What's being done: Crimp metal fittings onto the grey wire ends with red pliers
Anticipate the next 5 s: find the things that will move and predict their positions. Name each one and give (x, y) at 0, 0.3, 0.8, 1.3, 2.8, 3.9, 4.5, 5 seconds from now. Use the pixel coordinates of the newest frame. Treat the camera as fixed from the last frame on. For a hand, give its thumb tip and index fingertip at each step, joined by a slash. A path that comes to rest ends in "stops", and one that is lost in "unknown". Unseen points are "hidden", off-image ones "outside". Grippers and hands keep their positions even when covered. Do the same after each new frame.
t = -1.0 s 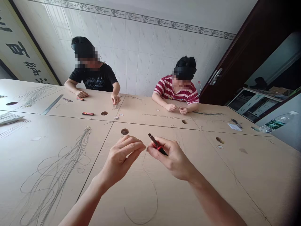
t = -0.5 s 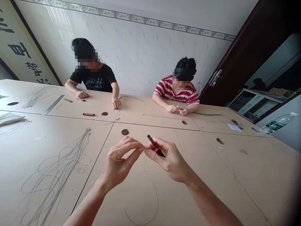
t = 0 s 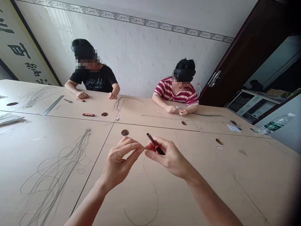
red-handled pliers: (156, 145) (158, 146) (158, 147) (154, 146) (163, 141) (173, 114) (146, 138) (154, 139)
thin grey wire: (154, 186) (154, 187) (153, 186) (153, 187) (120, 181) (151, 133) (137, 134) (140, 135)
left hand: (140, 151)/(146, 152) (140, 151)/(146, 152) (139, 146)/(143, 149) (140, 148)/(148, 148) (85, 121)/(97, 146) (145, 145)/(149, 159) (118, 125)/(128, 143) (130, 121)/(140, 126)
right hand: (146, 151)/(150, 153) (150, 152)/(154, 157) (147, 149)/(149, 155) (146, 147)/(147, 150) (159, 136)/(157, 141) (171, 105)/(171, 110) (143, 131)/(144, 135) (146, 138)/(146, 143)

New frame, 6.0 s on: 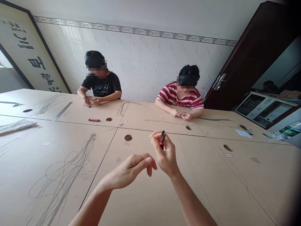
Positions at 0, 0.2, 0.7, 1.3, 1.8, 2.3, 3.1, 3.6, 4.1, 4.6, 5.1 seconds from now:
red-handled pliers: (162, 142) (161, 144) (154, 151) (153, 155) (152, 154) (150, 156) (147, 160) (146, 160) (148, 157) (148, 159) (155, 152)
thin grey wire: (149, 147) (147, 148) (136, 145) (139, 144) (145, 145) (144, 146) (143, 151) (143, 151) (143, 150) (144, 149) (141, 147)
left hand: (152, 158)/(152, 177) (149, 157)/(151, 178) (127, 153)/(118, 176) (121, 130)/(133, 124) (142, 146)/(147, 147) (138, 150)/(141, 154) (141, 150)/(141, 156) (142, 150)/(141, 156) (142, 150)/(142, 155) (141, 151)/(140, 157) (137, 149)/(138, 153)
right hand: (154, 139)/(154, 142) (153, 140)/(152, 145) (147, 146)/(147, 149) (149, 152)/(146, 152) (152, 150)/(147, 151) (151, 150)/(145, 151) (150, 151)/(144, 154) (150, 151)/(144, 155) (149, 151)/(144, 151) (149, 152)/(144, 153) (157, 150)/(156, 154)

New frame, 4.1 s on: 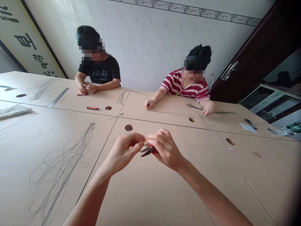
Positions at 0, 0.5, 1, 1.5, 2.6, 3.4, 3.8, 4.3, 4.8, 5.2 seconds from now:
red-handled pliers: (150, 151) (150, 153) (157, 145) (155, 144) (157, 145) (157, 144) (158, 144) (158, 144) (158, 146) (159, 150)
left hand: (143, 143)/(143, 148) (143, 144)/(141, 150) (137, 141)/(139, 146) (139, 143)/(139, 147) (140, 144)/(141, 149) (141, 145)/(142, 151) (140, 145)/(142, 150) (141, 145)/(142, 152) (139, 146)/(144, 145) (139, 150)/(133, 158)
right hand: (151, 144)/(145, 145) (151, 145)/(146, 146) (159, 143)/(159, 147) (160, 144)/(158, 147) (162, 144)/(161, 149) (163, 144)/(161, 148) (163, 144)/(162, 148) (163, 144)/(162, 148) (167, 145)/(163, 149) (169, 147)/(165, 152)

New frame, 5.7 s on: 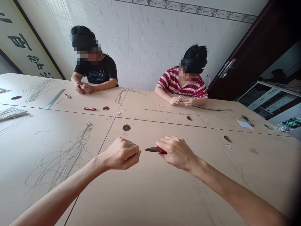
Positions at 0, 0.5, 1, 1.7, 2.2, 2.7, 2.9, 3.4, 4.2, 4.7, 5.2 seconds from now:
red-handled pliers: (157, 149) (157, 149) (157, 149) (156, 150) (157, 151) (174, 145) (170, 143) (139, 154) (144, 155) stops
thin grey wire: (142, 150) (143, 149) (142, 149) (142, 150) (142, 151) (120, 143) (119, 145) (124, 153) (131, 153) (134, 149) (135, 151)
left hand: (136, 150)/(128, 157) (136, 148)/(128, 155) (135, 148)/(129, 155) (135, 148)/(127, 158) (135, 149)/(129, 159) (116, 143)/(105, 149) (115, 143)/(105, 152) (115, 147)/(106, 160) (123, 148)/(114, 162) (129, 150)/(121, 165) (131, 152)/(132, 153)
right hand: (163, 149)/(163, 152) (162, 150)/(163, 152) (162, 150)/(163, 152) (162, 150)/(162, 153) (160, 151)/(162, 154) (173, 145)/(176, 149) (163, 144)/(168, 149) (126, 158)/(129, 156) (133, 155)/(135, 155) (137, 151)/(139, 156) (139, 153)/(143, 159)

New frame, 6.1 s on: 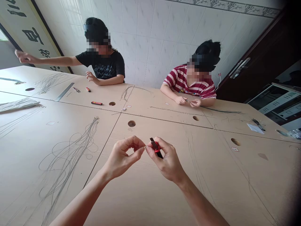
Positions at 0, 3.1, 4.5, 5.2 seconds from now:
thin grey wire: (145, 147) outside (210, 191) (185, 158)
left hand: (142, 149)/(143, 152) outside (200, 154)/(195, 157) (178, 118)/(176, 116)

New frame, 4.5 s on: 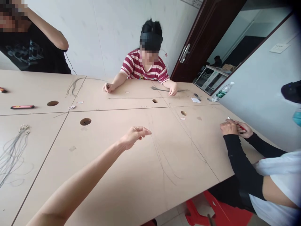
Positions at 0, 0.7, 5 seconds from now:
thin grey wire: (160, 160) (150, 139) hidden
left hand: (151, 132)/(148, 136) (139, 105)/(137, 104) unknown
right hand: (211, 186)/(212, 190) (222, 116)/(222, 125) unknown

